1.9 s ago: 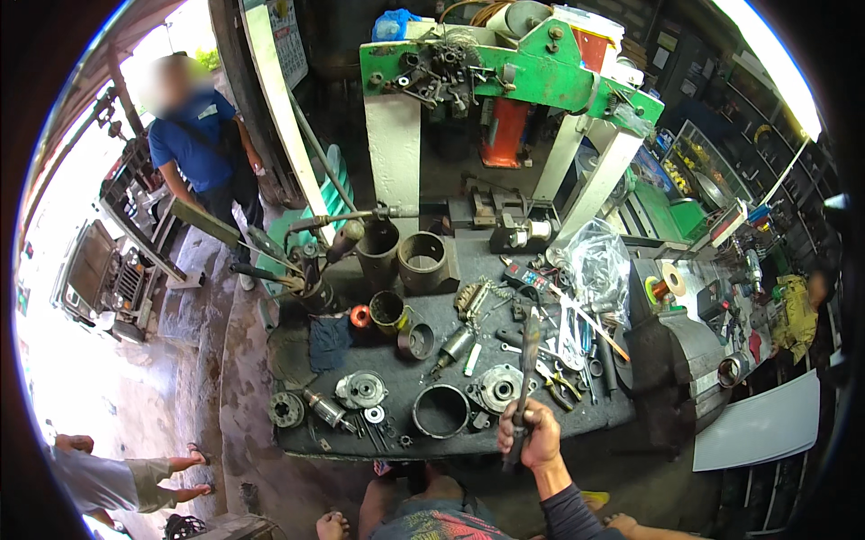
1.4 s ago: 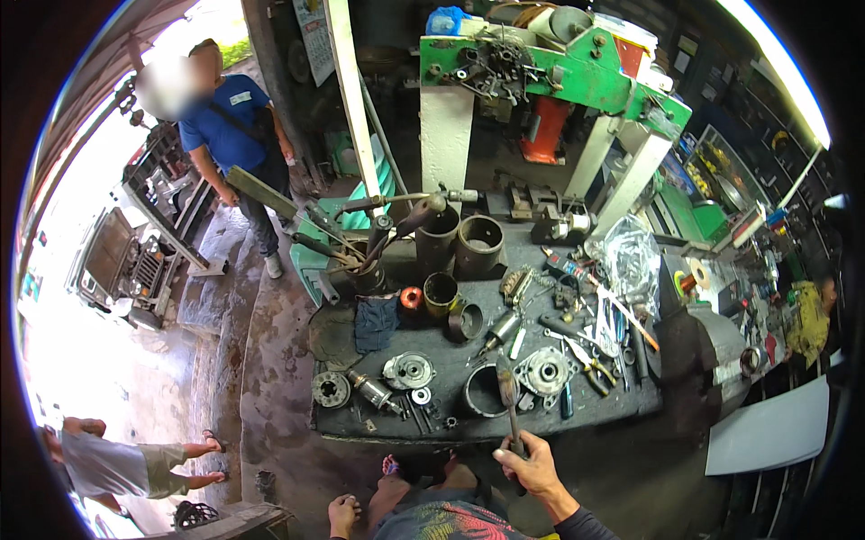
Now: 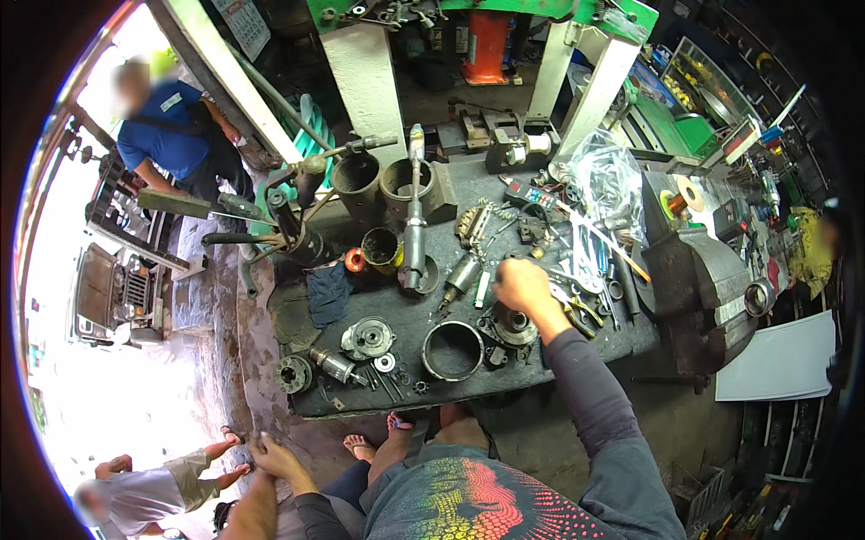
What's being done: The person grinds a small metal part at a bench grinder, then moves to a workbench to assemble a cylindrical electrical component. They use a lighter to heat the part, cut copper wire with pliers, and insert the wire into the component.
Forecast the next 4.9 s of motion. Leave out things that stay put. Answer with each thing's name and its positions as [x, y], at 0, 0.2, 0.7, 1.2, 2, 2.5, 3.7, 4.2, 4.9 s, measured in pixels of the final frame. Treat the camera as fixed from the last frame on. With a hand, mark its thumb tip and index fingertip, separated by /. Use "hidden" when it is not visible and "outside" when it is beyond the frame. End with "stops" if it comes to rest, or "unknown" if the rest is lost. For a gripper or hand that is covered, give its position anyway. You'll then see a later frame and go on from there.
small green lighter: [482, 289] [488, 279] [502, 256] [554, 281] hidden hidden [420, 132] [416, 130] [412, 126]
left hand: [262, 431]/[257, 428] [224, 397]/[220, 390] [209, 300]/[208, 289] [306, 139]/[298, 143] [341, 147]/[337, 144] [347, 154]/[340, 148] [306, 167]/[301, 162] stops
right hand: [499, 284]/[504, 278] [474, 295]/[489, 280] [503, 270]/[516, 261] [573, 283]/[573, 273] [518, 249]/[523, 234] [509, 235]/[514, 221] [416, 136]/[452, 146] [403, 135]/[434, 142] [411, 134]/[444, 139]

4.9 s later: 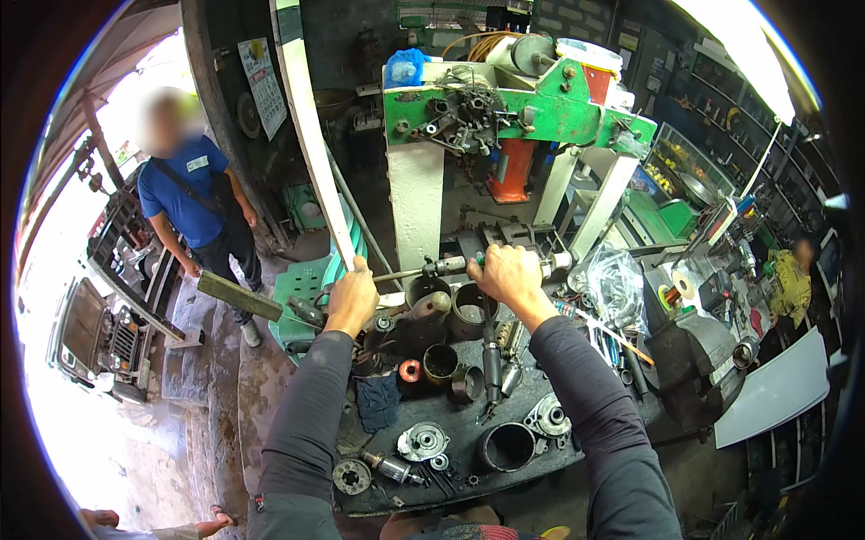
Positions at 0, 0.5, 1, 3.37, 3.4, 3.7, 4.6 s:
small green lighter: [480, 258] [515, 320] [543, 372] hidden hidden hidden hidden
red spool of solder wire: [409, 371] [409, 371] [409, 371] [499, 482] [508, 484] [563, 501] [686, 461]
grimy yellow can: [441, 364] [441, 364] [441, 364] [441, 364] [441, 364] [427, 360] [688, 375]
left hand: [368, 275]/[358, 271] [369, 275]/[358, 271] [368, 273]/[355, 268] [446, 440]/[415, 405] [443, 422]/[409, 392] [442, 367]/[411, 351] [681, 387]/[668, 364]
right hand: [471, 261]/[497, 266] [466, 260]/[486, 269] [542, 382]/[553, 379] [510, 496]/[505, 472] [518, 497]/[515, 474] [578, 511]/[581, 491] [705, 466]/[701, 449]

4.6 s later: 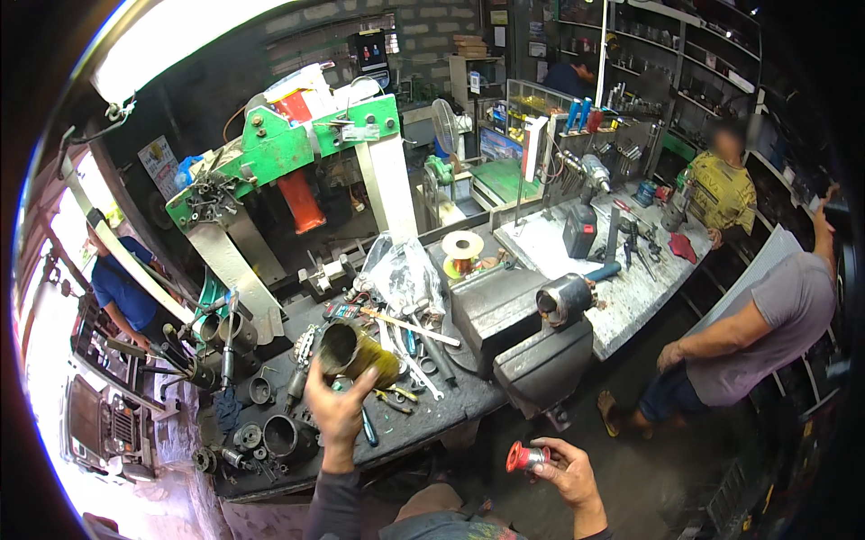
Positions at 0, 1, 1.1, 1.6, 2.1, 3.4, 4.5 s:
red spool of solder wire: [528, 459] [576, 358] [554, 342] [536, 358] [521, 365] [532, 464] [451, 353]
grimy yellow can: [357, 356] [460, 228] stops
left hand: [373, 372]/[346, 347] [470, 276]/[446, 260] [508, 307]/[483, 289] [550, 353]/[505, 331] [549, 366]/[504, 350] [551, 462]/[541, 441] [463, 350]/[461, 338]
right hand: [534, 470]/[536, 444] [581, 368]/[588, 319] [564, 357]/[574, 307] [561, 370]/[558, 318] [553, 363]/[549, 335] [591, 361]/[598, 351] [647, 349]/[645, 335]

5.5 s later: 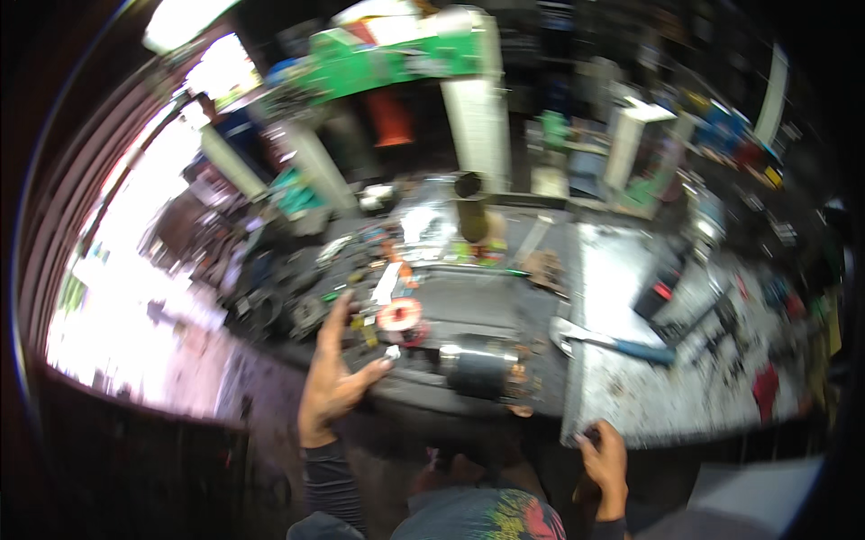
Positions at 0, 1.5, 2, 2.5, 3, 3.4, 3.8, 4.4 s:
left hand: [384, 365]/[348, 299] outside outside outside outside outside outside outside
right hand: [578, 440]/[589, 433] [324, 532]/[324, 524] outside unknown

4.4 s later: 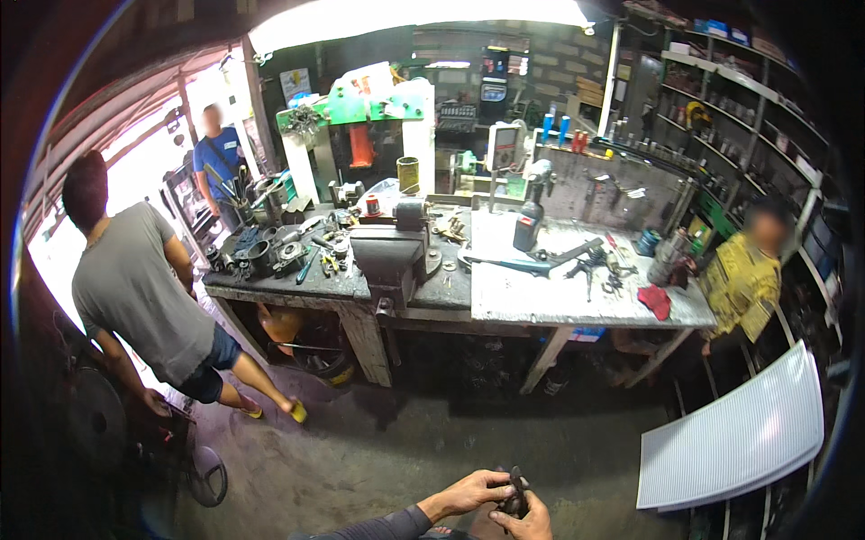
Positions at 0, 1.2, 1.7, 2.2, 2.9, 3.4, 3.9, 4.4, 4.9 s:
black cutting pliers: [516, 494] [461, 212] [446, 207] [439, 203] [439, 207] [440, 209] [442, 210] [448, 219] [499, 273]
small piece of copper wire: hidden [429, 221] [428, 223] [429, 225] [431, 223] [431, 223] [432, 222] [432, 223] [466, 237]
left hand: [512, 490]/[523, 488] [428, 231]/[425, 219] [426, 231]/[420, 220] [426, 235]/[422, 220] [429, 235]/[424, 217] [429, 235]/[425, 217] [429, 235]/[425, 216] [431, 235]/[426, 216] [462, 249]/[456, 232]
right hand: [494, 510]/[504, 493] [470, 246]/[476, 243] [465, 227]/[470, 240] [456, 221]/[465, 235] [455, 217]/[465, 231] [452, 219]/[462, 238] [447, 221]/[457, 244] [451, 235]/[463, 247] [505, 286]/[512, 287]

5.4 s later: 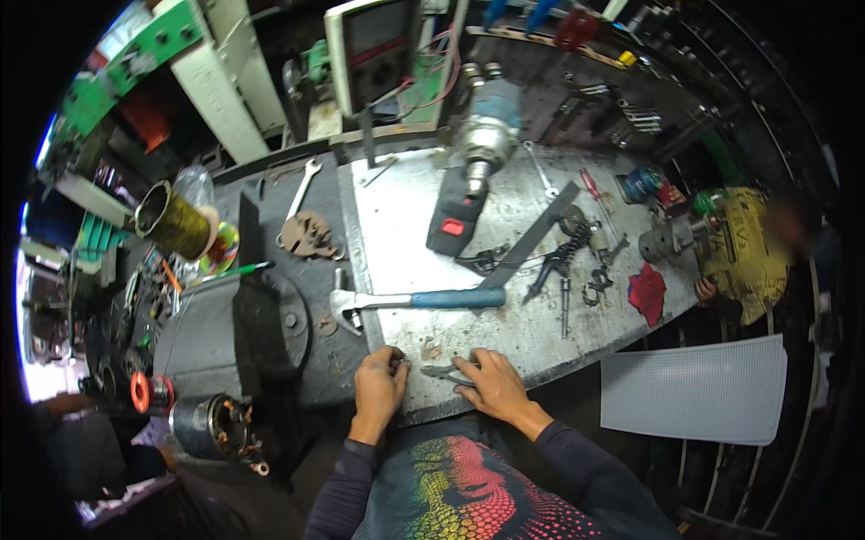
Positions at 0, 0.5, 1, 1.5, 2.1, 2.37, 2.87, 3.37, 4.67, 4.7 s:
orange hacksaw blade: [172, 277] [172, 277] [172, 277] [172, 277] [172, 277] [172, 277] [172, 277] [172, 277] [114, 463] [118, 479]
left hand: [406, 363]/[397, 357] [394, 348]/[383, 326] [402, 351]/[392, 324] [407, 376]/[398, 359] [419, 377]/[410, 359] [377, 432]/[359, 416] [187, 518]/[167, 504] [193, 452]/[173, 439] [104, 446]/[106, 440] [109, 463]/[110, 456]
right hand: [462, 390]/[459, 362] [497, 349]/[493, 337] [599, 199]/[599, 194] [509, 319]/[507, 315] [488, 324]/[485, 319] [452, 346]/[446, 339] [405, 355]/[400, 347] [352, 357]/[359, 338] [303, 515]/[287, 512] [294, 520]/[279, 518]

